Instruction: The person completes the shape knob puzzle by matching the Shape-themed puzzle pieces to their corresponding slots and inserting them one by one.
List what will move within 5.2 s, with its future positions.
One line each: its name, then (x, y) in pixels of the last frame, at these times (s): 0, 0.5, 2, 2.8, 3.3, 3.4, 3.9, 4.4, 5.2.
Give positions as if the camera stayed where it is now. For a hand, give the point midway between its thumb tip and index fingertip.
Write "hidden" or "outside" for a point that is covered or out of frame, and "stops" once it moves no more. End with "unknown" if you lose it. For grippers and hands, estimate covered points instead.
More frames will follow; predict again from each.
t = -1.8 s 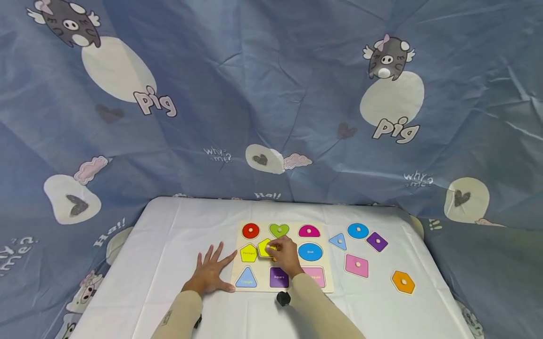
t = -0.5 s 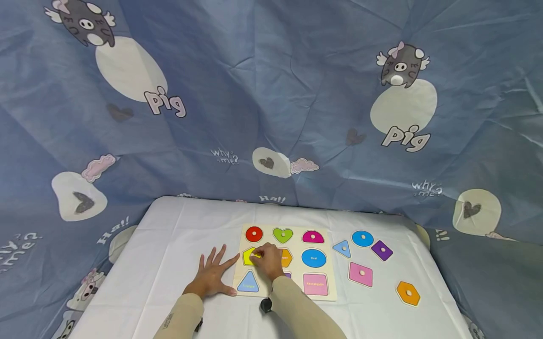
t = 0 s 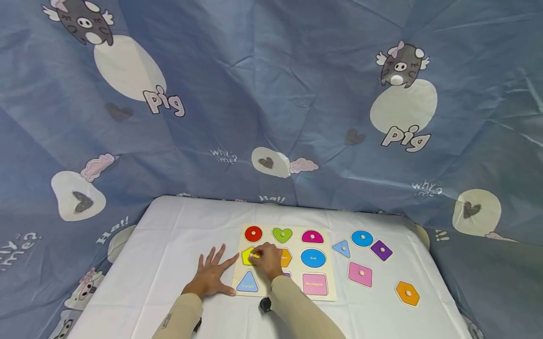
orange hexagon puzzle piece: (408, 294) (408, 294) (408, 294) (408, 294) (407, 292) (407, 292) (407, 292) (405, 291) (378, 280)
right hand: (245, 255) (255, 255) (342, 258) (395, 275) (405, 288) (405, 288) (406, 293) (402, 291) (374, 278)

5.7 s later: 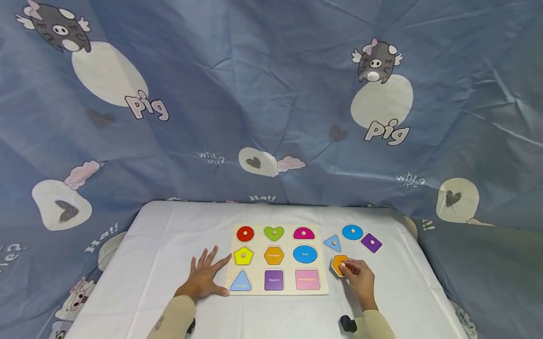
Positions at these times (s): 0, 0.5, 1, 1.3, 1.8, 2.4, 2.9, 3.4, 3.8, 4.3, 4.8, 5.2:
orange hexagon puzzle piece: (341, 266) (314, 256) (293, 252) (287, 250) (280, 251) (275, 252) stops
right hand: (337, 264) (308, 256) (286, 251) (280, 249) (274, 250) (268, 252) (266, 253) (265, 254) (266, 254) (266, 255) (267, 250) (289, 240)

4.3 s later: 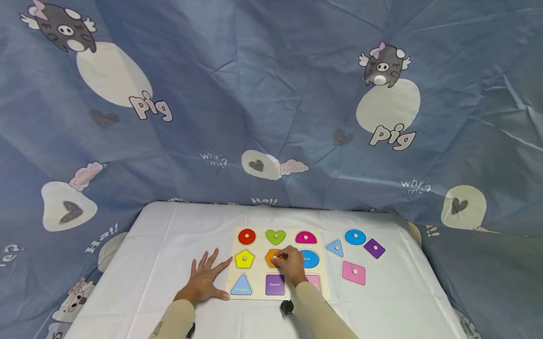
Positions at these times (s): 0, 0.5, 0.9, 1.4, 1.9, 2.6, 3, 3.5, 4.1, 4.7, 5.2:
blue oval puzzle piece: (356, 237) (356, 237) (356, 237) (356, 237) (356, 237) (355, 237) (355, 237) (353, 238) (350, 241) (340, 245) (328, 250)
right hand: (268, 258) (269, 254) (292, 244) (327, 231) (350, 232) (352, 237) (351, 236) (351, 237) (348, 239) (336, 242) (325, 247)

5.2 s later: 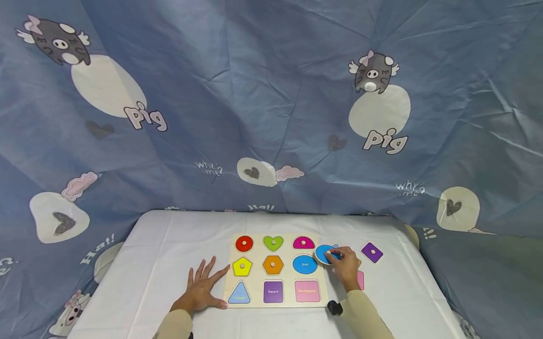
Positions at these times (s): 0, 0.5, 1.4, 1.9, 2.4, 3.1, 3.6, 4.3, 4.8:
blue oval puzzle piece: (326, 254) (314, 260) (305, 263) stops
right hand: (322, 252) (310, 258) (299, 261) (299, 261) (299, 261) (327, 251) stops

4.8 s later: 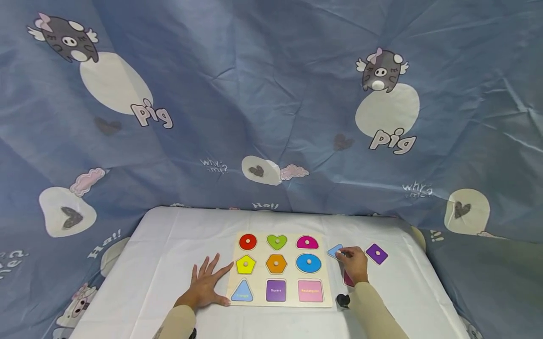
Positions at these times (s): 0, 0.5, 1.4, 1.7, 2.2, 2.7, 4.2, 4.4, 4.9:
light blue triangle puzzle piece: (337, 251) (332, 252) (303, 264) (287, 268) (265, 275) (251, 285) (242, 290) stops
right hand: (334, 253) (329, 252) (297, 265) (281, 269) (260, 276) (246, 283) (235, 291) (235, 290) (249, 279)

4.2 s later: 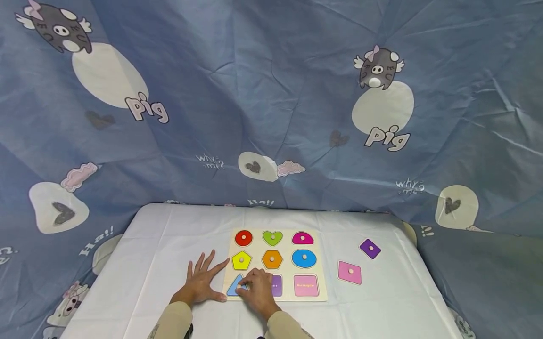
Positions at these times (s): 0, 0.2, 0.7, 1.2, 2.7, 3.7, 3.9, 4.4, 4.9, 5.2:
purple square puzzle piece: (370, 249) (370, 249) (370, 249) (370, 249) (370, 248) (369, 248) (368, 248) (362, 250) (349, 256) (340, 258)
right hand: (232, 288) (231, 287) (245, 275) (286, 259) (367, 252) (366, 248) (366, 249) (359, 251) (346, 255) (336, 258)

